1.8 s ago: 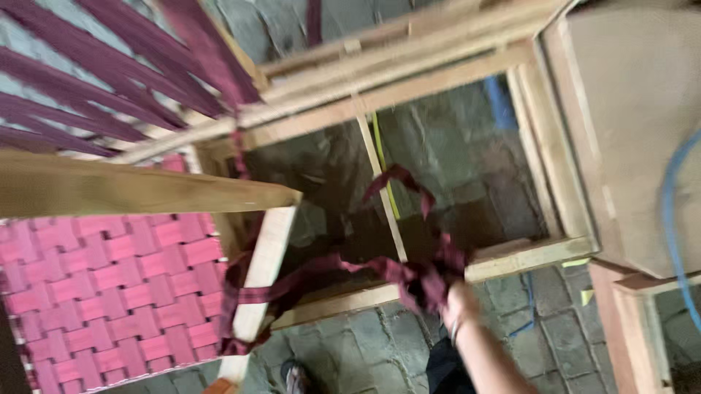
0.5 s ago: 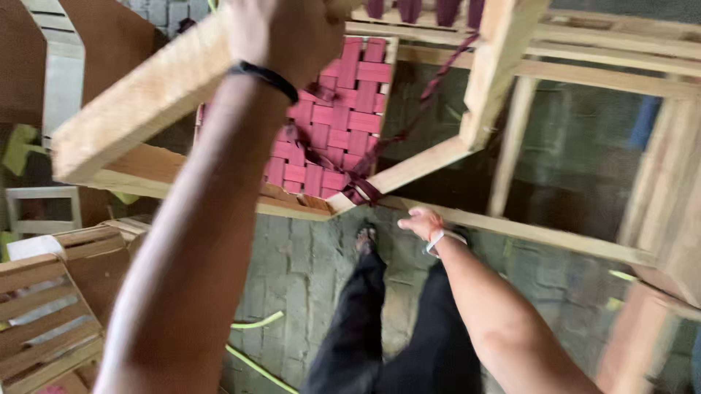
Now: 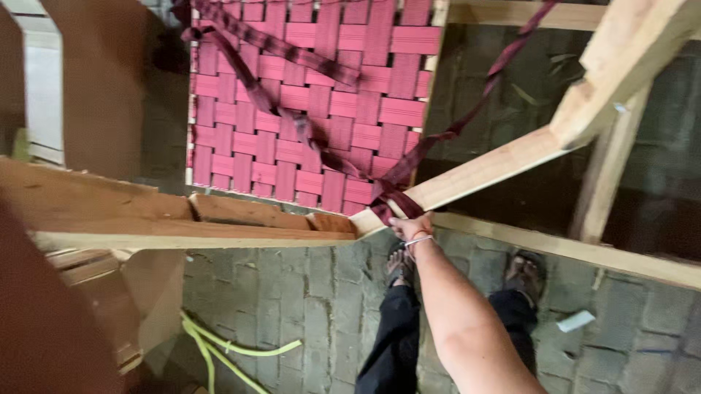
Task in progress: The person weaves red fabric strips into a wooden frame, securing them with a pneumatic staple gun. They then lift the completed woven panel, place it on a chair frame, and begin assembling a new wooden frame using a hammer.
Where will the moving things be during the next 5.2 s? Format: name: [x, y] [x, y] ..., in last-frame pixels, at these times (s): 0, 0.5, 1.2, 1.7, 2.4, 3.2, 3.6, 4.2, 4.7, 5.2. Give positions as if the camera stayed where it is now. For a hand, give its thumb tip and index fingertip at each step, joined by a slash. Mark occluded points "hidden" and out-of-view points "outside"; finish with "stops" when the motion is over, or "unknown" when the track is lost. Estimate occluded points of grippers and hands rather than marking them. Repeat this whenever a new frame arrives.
dark maroon webbing strip: [323, 151] [377, 62] hidden hidden hidden hidden hidden hidden hidden hidden
rectangular wooden frame: hidden [191, 27] hidden outside outside outside outside outside outside outside
right hand: [370, 196]/[417, 184] [365, 114]/[378, 88] unknown

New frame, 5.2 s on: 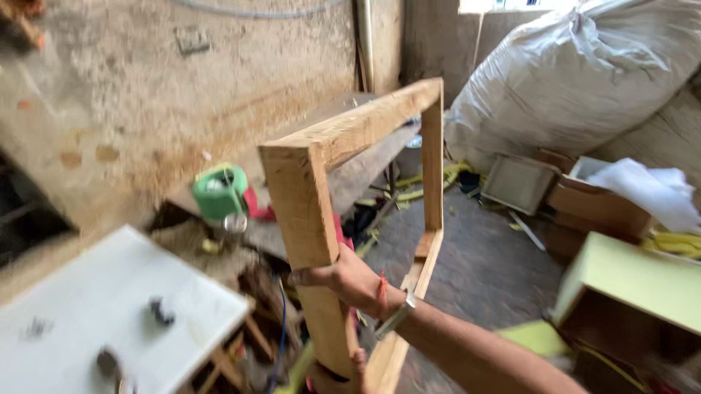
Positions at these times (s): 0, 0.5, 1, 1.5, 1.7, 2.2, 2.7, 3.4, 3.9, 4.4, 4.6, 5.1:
rectangular wooden frame: [367, 235] [359, 111] [346, 107] [334, 104] [336, 105] [335, 102] [335, 103] [348, 70] [349, 77] [337, 92] stops
wooden-handled hammer: [300, 190] [300, 190] [300, 190] [288, 199] [284, 201] [233, 95] [328, 16] [347, 44] [365, 84] [353, 88] [346, 88] [359, 90]
left hand: [358, 344]/[316, 339] [382, 181]/[352, 190] [363, 169]/[342, 171] [324, 216]/[305, 224] [312, 218]/[309, 224] [282, 138]/[280, 143] [332, 51]/[322, 52] [334, 67]/[324, 63] [338, 39]/[315, 43] [317, 47]/[307, 56] stops
right hand: [298, 282]/[295, 259] [352, 132]/[344, 127] [334, 119]/[327, 119] [320, 132]/[317, 131] [326, 135]/[322, 134] [314, 139]/[310, 139] [314, 140]/[308, 137] [352, 40]/[343, 38] [361, 95]/[360, 95] [358, 89]/[354, 103] [352, 87]/[349, 101] [357, 93]/[348, 104]

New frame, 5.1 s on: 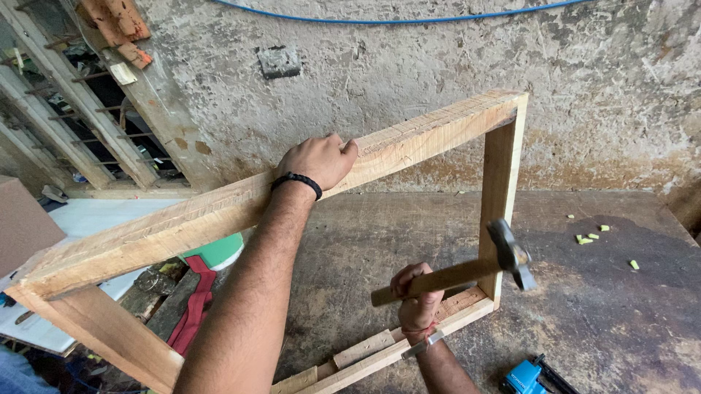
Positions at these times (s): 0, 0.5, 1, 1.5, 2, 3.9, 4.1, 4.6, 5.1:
rectangular wooden frame: [307, 257] [306, 255] [303, 256] [302, 256] [297, 262] [350, 277] [365, 275] [386, 298] [383, 295]
wooden-handled hammer: [455, 276] [424, 233] [435, 280] [429, 249] [410, 251] outside outside [391, 374] outside
left hand: [351, 145]/[335, 152] [349, 145]/[333, 151] [348, 142]/[332, 152] [348, 142]/[333, 155] [351, 143]/[334, 164] [370, 170]/[361, 159] [384, 186]/[379, 165] outside outside/[371, 393]
right hand: [427, 280]/[403, 278] [417, 255]/[398, 264] [405, 268]/[390, 278] [417, 265]/[396, 277] [413, 263]/[396, 279] outside outside [386, 391]/[392, 379] outside

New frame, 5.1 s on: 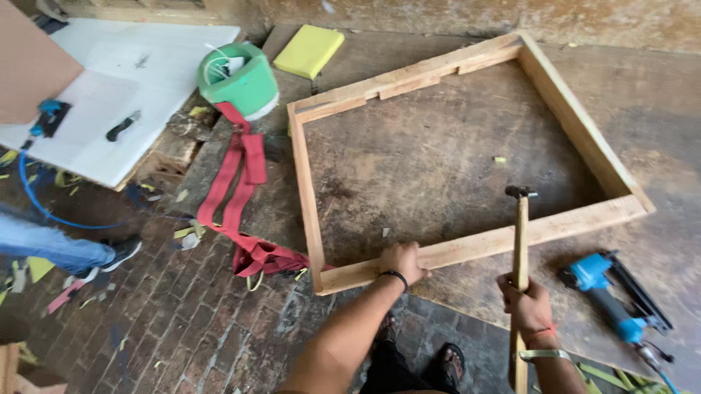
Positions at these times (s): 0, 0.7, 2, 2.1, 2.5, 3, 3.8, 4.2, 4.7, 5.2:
rectangular wooden frame: [444, 164] [477, 33] [515, 44] [512, 47] [499, 67] [477, 90] [426, 174] [428, 180] [444, 181] [453, 156]
wooden-handled hammer: [520, 279] outside hidden hidden hidden [581, 330] outside outside outside outside
blue pneumatic staple gun: [613, 293] [613, 293] [613, 293] [613, 293] [613, 293] [613, 293] [665, 315] outside outside outside
left hand: [433, 277]/[415, 255] outside/[422, 13] [462, 28]/[462, 38] [463, 31]/[461, 44] [450, 56]/[446, 67] [440, 73]/[422, 77] [449, 239]/[425, 232] [452, 265]/[430, 253] [441, 307]/[429, 272] [397, 284]/[395, 254]
right hand: [500, 280]/[500, 282] [513, 224]/[495, 215] [563, 222]/[545, 213] [547, 208]/[531, 223] [526, 231]/[506, 224] [487, 217]/[487, 226] [580, 335]/[591, 342] outside [644, 286]/[671, 273] [485, 253]/[496, 224]

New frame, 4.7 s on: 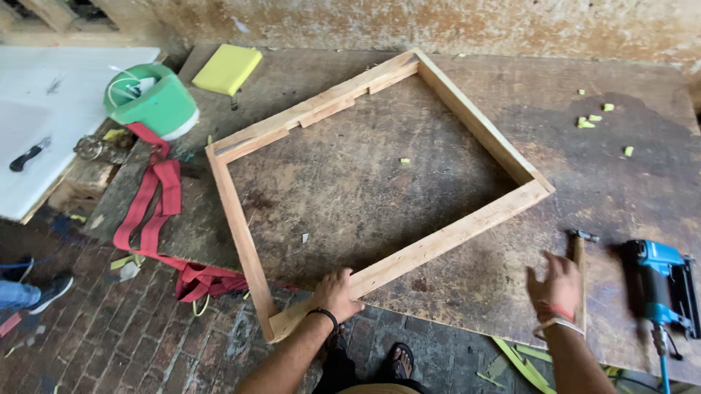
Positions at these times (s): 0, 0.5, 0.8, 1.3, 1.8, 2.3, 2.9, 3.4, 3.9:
rectangular wooden frame: [367, 186] [366, 162] [236, 59] [435, 155] [386, 179] [368, 215] [382, 204] stops
wooden-handled hammer: [579, 287] [579, 287] [579, 287] [579, 287] [579, 287] [579, 287] [554, 270] [274, 230] [167, 186]
left hand: [360, 305]/[348, 273] [301, 286]/[300, 258] [179, 51]/[200, 52] [350, 251]/[322, 215] [327, 270]/[310, 252] [305, 315]/[298, 298] [273, 317]/[262, 302] [208, 322]/[197, 313] [146, 323]/[146, 317]
right hand: [526, 263]/[543, 249] [382, 248]/[392, 220] [303, 198]/[327, 173] [408, 228]/[398, 224] [375, 269]/[361, 268] [504, 379]/[502, 382] [534, 330]/[553, 336] [335, 261]/[338, 256] [222, 240]/[235, 235]

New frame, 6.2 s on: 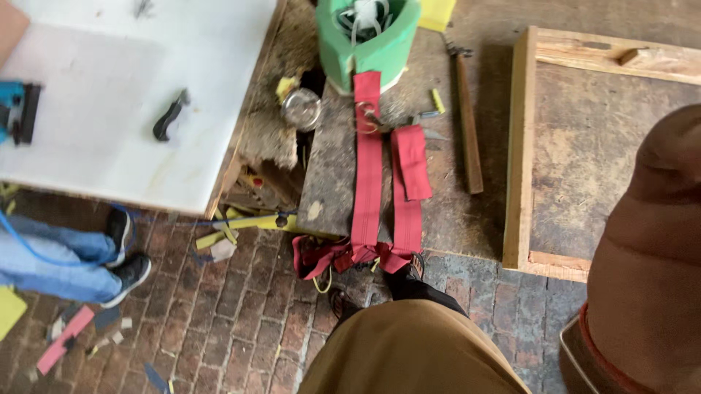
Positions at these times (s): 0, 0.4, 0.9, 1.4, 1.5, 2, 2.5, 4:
brass-handled scissors: [394, 127] [394, 127] [394, 127] [389, 139] [400, 139] [438, 114] stops
red webbing strip: [409, 186] [409, 186] [409, 186] [392, 190] [396, 199] [403, 202] [420, 221] outside
left hand: [152, 215]/[177, 203] [238, 155]/[245, 143] [385, 236]/[379, 226] [396, 226]/[380, 212] [400, 230]/[381, 210] [398, 232]/[387, 225] [422, 252]/[418, 244] outside
right hand: outside [467, 147]/[465, 138] [421, 163]/[421, 137] [403, 168]/[407, 160] [409, 169]/[414, 166] [436, 155]/[443, 135] [412, 222]/[404, 214] outside

